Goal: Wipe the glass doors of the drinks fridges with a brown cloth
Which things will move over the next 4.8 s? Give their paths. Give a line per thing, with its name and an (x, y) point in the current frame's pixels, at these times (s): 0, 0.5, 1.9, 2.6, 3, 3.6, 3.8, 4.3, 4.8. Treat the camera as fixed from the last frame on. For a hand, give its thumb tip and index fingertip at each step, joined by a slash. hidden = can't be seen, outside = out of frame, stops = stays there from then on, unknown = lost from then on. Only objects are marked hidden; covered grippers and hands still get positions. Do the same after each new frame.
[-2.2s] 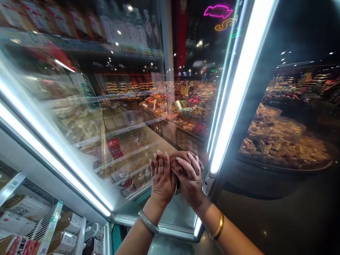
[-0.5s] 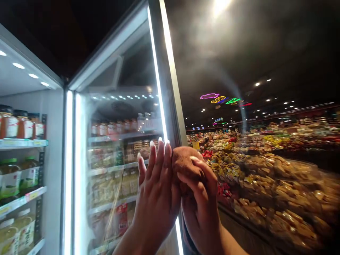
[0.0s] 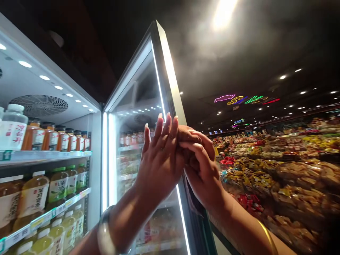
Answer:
brown cloth: (186, 137) (161, 102) hidden hidden hidden hidden hidden hidden hidden
white-framed glass fridge door: (138, 181) (128, 192) (0, 251) stops
left hand: (175, 145)/(176, 116) (148, 118)/(148, 84) unknown
right hand: (185, 151)/(179, 138) (159, 121)/(150, 103) unknown

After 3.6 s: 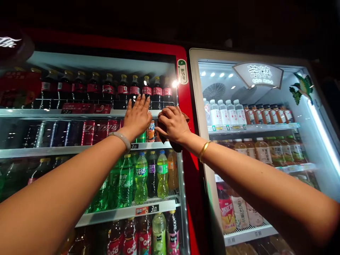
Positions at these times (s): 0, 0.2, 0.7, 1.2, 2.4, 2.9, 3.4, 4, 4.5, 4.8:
brown cloth: (169, 135) (159, 109) (159, 101) (142, 102) (111, 92) (117, 98) (126, 102) (121, 102) (113, 105) (117, 111)
left hand: (151, 112)/(149, 98) (145, 103)/(144, 90) (140, 97)/(137, 82) (145, 102)/(141, 83) (128, 90)/(127, 85) (130, 96)/(127, 89) (131, 98)/(133, 90) (134, 97)/(133, 92) (127, 101)/(128, 97) (128, 107)/(128, 101)
right hand: (156, 127)/(157, 119) (151, 104)/(151, 99) (151, 95)/(153, 89) (146, 84)/(143, 80) (137, 99)/(136, 89) (138, 99)/(138, 89) (141, 100)/(140, 89) (137, 101)/(138, 92) stops

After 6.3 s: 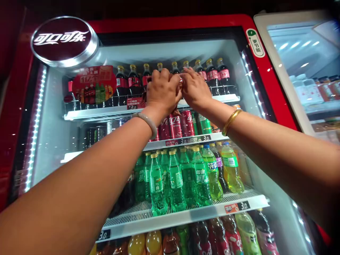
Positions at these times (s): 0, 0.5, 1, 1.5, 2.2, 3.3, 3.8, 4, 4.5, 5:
brown cloth: (164, 96) (149, 97) (149, 110) (139, 110) (94, 106) (67, 111) (73, 121) (62, 129) (59, 137) (70, 142)
left hand: (177, 86)/(175, 80) (164, 90)/(162, 85) (158, 101)/(157, 96) (143, 102)/(144, 96) (101, 103)/(99, 97) (81, 113)/(81, 104) unknown
right hand: (183, 84)/(178, 76) (167, 91)/(165, 81) (162, 95)/(155, 88) (154, 96)/(149, 86) (122, 106)/(113, 96) (112, 115)/(107, 107) (71, 133)/(60, 104) (63, 128)/(58, 112) (40, 123)/(54, 119) (58, 136)/(76, 131)

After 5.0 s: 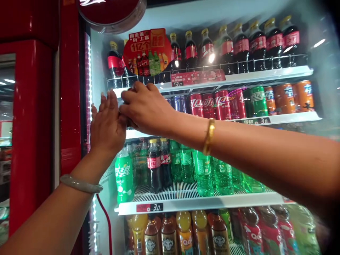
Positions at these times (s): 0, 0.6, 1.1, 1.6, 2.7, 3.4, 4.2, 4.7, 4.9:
brown cloth: (130, 115) (153, 120) (178, 104) (194, 93) (208, 108) (248, 83) (252, 93) (254, 100) (255, 102)
left hand: (127, 113)/(114, 91) (128, 115)/(121, 94) (158, 104)/(147, 83) (189, 109)/(174, 86) (184, 109)/(174, 86) (222, 108)/(223, 82) (226, 109)/(225, 87) stops
right hand: (125, 105)/(131, 104) (152, 115)/(151, 114) (175, 103)/(172, 103) (203, 91)/(196, 91) (214, 107)/(208, 101) (245, 88)/(245, 80) unknown

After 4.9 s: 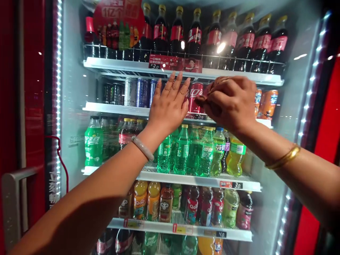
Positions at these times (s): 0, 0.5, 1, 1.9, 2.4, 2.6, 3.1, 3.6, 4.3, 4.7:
brown cloth: (211, 100) (221, 106) (225, 122) (238, 125) (258, 131) (290, 149) (280, 170) (268, 172) (221, 154) (230, 167)
left hand: (186, 103)/(189, 79) (187, 104)/(191, 80) (192, 115)/(190, 88) (200, 141)/(203, 117) (240, 149)/(253, 124) (241, 153)/(254, 130) (239, 162)/(250, 141) (236, 174)/(242, 153) (191, 165)/(191, 144) (192, 171)/(194, 151)
right hand: (209, 104)/(210, 101) (217, 106)/(219, 105) (221, 122)/(222, 121) (235, 129)/(237, 127) (251, 136)/(255, 135) (272, 149)/(277, 148) (263, 170)/(269, 170) (256, 169)/(261, 168) (215, 159)/(217, 157) (223, 167)/(227, 164)

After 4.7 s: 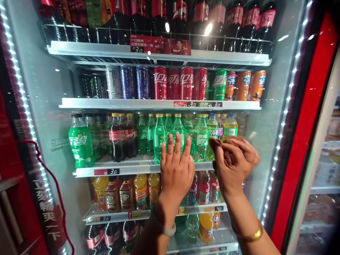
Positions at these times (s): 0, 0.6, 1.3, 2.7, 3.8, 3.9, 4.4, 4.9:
brown cloth: (224, 150) (185, 144) (175, 162) (141, 167) (138, 165) (134, 157) (135, 158) (120, 150)
left hand: (189, 158)/(189, 139) (182, 171)/(173, 149) (189, 185)/(190, 165) (142, 176)/(138, 165) (142, 173)/(143, 158) (140, 167)/(142, 150) (136, 167)/(138, 156) (128, 160)/(123, 150)
right hand: (218, 151)/(221, 148) (182, 158)/(181, 148) (183, 180)/(183, 163) (164, 164)/(157, 149) (154, 166)/(153, 148) (153, 166)/(154, 147) (153, 166)/(154, 149) (157, 164)/(155, 150)

